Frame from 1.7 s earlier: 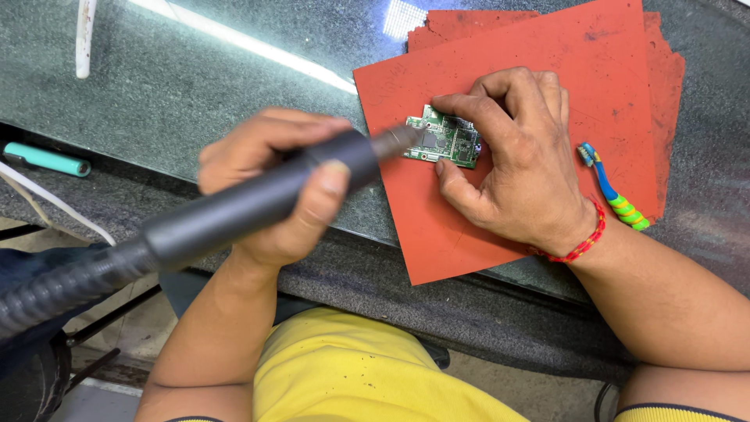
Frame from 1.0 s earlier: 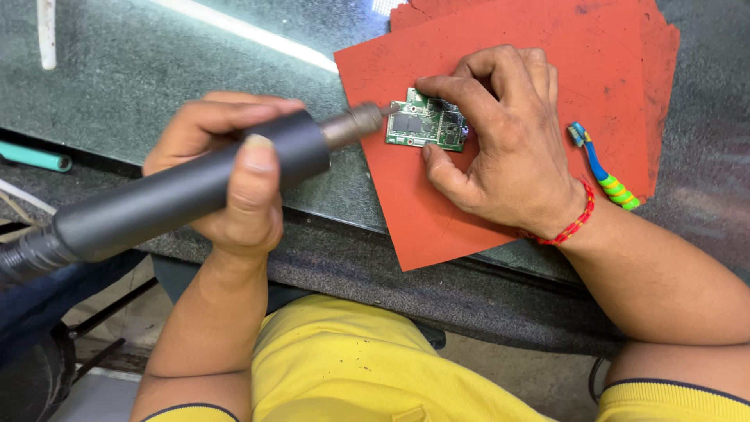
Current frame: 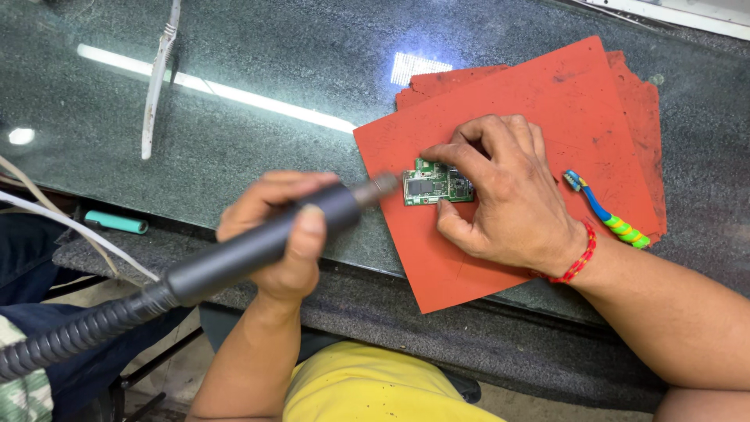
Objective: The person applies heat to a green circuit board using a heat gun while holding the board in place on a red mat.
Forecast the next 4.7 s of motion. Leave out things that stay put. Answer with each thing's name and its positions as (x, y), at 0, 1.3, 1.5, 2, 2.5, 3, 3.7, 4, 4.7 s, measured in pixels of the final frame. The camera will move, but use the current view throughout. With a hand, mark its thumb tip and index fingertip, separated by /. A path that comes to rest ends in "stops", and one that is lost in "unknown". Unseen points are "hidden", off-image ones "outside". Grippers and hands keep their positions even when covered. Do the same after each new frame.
black hot air gun: (267, 241) (266, 227) (263, 232) (289, 256) (278, 252) (287, 255) (302, 249) (287, 246) (287, 253)
green circuit board: (437, 184) (430, 181) (431, 180) (437, 187) (435, 201) (442, 197) stops
left hand: (335, 226)/(330, 193) (303, 199)/(298, 173) (326, 211)/(318, 179) (350, 240)/(345, 207) (340, 245)/(336, 215) (351, 252)/(350, 216) (351, 230)/(346, 200) (349, 243)/(347, 206) (341, 241)/(339, 210)
right hand: (444, 206)/(430, 157) (444, 201)/(426, 153) (445, 200)/(427, 151) (449, 208)/(434, 156) (450, 224)/(428, 182) (454, 220)/(432, 178) (454, 216)/(436, 169) (453, 219)/(430, 170) (457, 220)/(436, 173)

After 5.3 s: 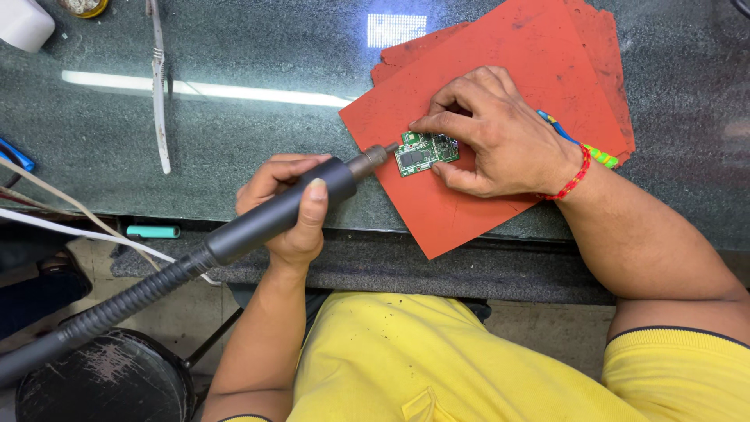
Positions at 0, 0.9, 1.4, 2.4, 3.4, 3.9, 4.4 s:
black hot air gun: (285, 212) (291, 219) (301, 221) stops
green circuit board: (425, 151) (418, 158) (415, 165) (408, 159) (406, 162) (412, 168) (413, 169)
left hand: (322, 183)/(315, 163) (343, 199)/(333, 173) (352, 209)/(340, 178) (367, 222)/(355, 185) (357, 210)/(343, 178) (347, 207)/(335, 174) (345, 202)/(334, 172)
right hand: (441, 172)/(419, 132) (434, 192)/(421, 138) (435, 196)/(421, 146) (438, 181)/(424, 138) (436, 185)/(418, 137) (444, 193)/(421, 148) (445, 196)/(423, 149)

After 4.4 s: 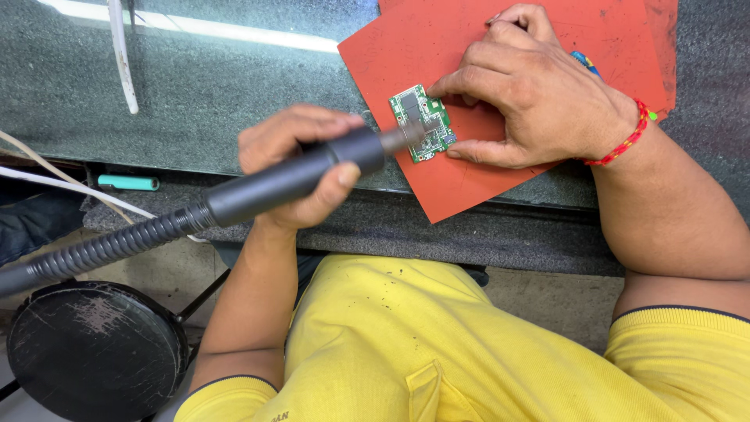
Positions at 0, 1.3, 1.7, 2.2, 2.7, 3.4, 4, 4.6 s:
black hot air gun: (299, 177) (273, 153) (299, 163) (282, 152) (255, 147) (262, 171) (271, 162) (278, 176)
green circuit board: (423, 123) (422, 114) (418, 117) (431, 98) (425, 99) (424, 111) (425, 111) (416, 100)
left hand: (345, 155)/(333, 120) (314, 126)/(310, 100) (345, 140)/(334, 113) (308, 122)/(306, 103) (293, 123)/(299, 107) (325, 158)/(320, 134) (307, 126)/(296, 107) (328, 152)/(313, 124)
right hand: (456, 156)/(437, 99) (454, 135)/(430, 83) (439, 161)/(428, 86) (443, 134)/(424, 65) (453, 120)/(424, 68) (449, 124)/(427, 81) (451, 123)/(424, 82) (439, 121)/(430, 57)

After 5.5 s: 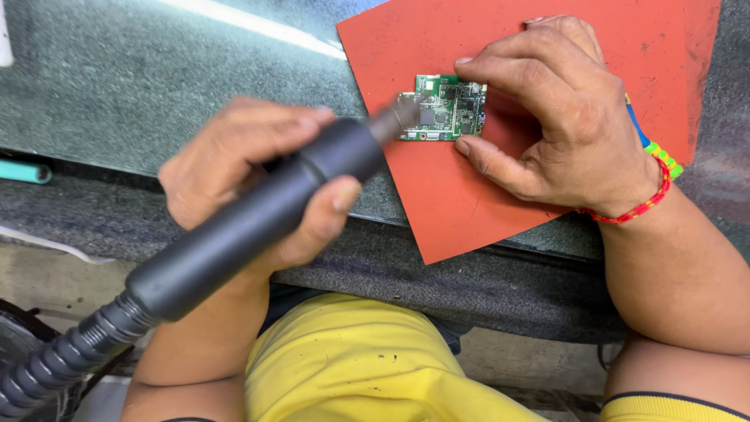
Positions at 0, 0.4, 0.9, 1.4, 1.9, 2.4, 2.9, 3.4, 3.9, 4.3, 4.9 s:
black hot air gun: (267, 213) (280, 227) (245, 223) (271, 252) (264, 210) (260, 189) (237, 182) (240, 192) (241, 197) (249, 225) (230, 205)
green circuit board: (443, 109) (433, 115) (438, 107) (453, 119) (456, 112) (454, 111) (453, 106) (462, 110) (454, 120) stops
left hand: (360, 193)/(324, 141) (367, 186)/(318, 129) (357, 215)/(324, 157) (371, 234)/(346, 165) (360, 170)/(325, 116) (333, 148)/(291, 94) (297, 145)/(261, 91) (309, 151)/(281, 110) (332, 149)/(299, 108) (359, 189)/(320, 138) (330, 160)/(305, 122)
right hand: (464, 136)/(471, 69) (466, 136)/(474, 78) (483, 129)/(490, 85) (471, 150)/(473, 70) (479, 144)/(488, 65) (472, 134)/(477, 61) (474, 132)/(475, 60) (483, 132)/(485, 61) (480, 141)/(477, 70) (477, 143)/(478, 70) (454, 157)/(461, 79)

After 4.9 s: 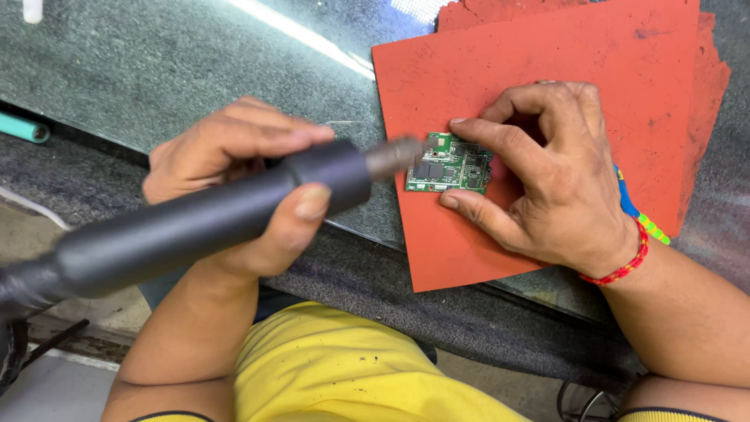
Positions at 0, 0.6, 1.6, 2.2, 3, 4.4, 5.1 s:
black hot air gun: (223, 218) (248, 233) (230, 227) (239, 226) (238, 238) (228, 222) (227, 235)
green circuit board: (449, 164) (448, 181) (452, 175) (453, 176) (451, 174) (444, 159) (441, 164)
left hand: (322, 191)/(305, 149) (334, 191)/(303, 144) (325, 203)/(302, 154) (318, 189)/(297, 137) (327, 198)/(302, 149) (317, 189)/(290, 138) (332, 232)/(312, 171)
right hand: (443, 196)/(458, 127) (451, 205)/(457, 143) (455, 197)/(455, 138) (456, 202)/(455, 140) (454, 199)/(451, 140) (455, 188)/(461, 129) (448, 204)/(457, 134)

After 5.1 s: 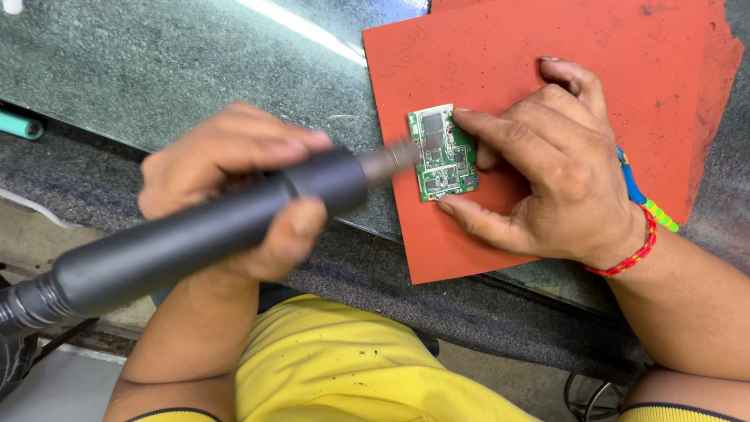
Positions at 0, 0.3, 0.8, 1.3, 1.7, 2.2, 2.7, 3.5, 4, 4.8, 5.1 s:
black hot air gun: (220, 230) (220, 230) (231, 233) (234, 243) (239, 216) (222, 210) (224, 224) (211, 232) (207, 237) (227, 259) (229, 265)
green circuit board: (443, 154) (437, 152) (439, 157) (440, 157) (438, 174) (438, 172) (437, 171) (438, 168) (436, 176) stops
left hand: (329, 226)/(308, 162) (335, 228)/(313, 167) (344, 233)/(322, 174) (345, 242)/(325, 174) (323, 173)/(288, 121) (308, 173)/(282, 128) (326, 214)/(305, 161) (323, 245)/(311, 183) (327, 238)/(311, 179) (343, 264)/(324, 199) (355, 286)/(333, 216)
right hand: (450, 195)/(460, 122) (432, 208)/(461, 95) (437, 211)/(453, 111) (440, 210)/(454, 110) (441, 222)/(446, 126) (441, 218)/(449, 123) (440, 219)/(451, 122) (441, 216)/(453, 120) (458, 215)/(446, 129) (455, 214)/(445, 130) (453, 217)/(446, 132)

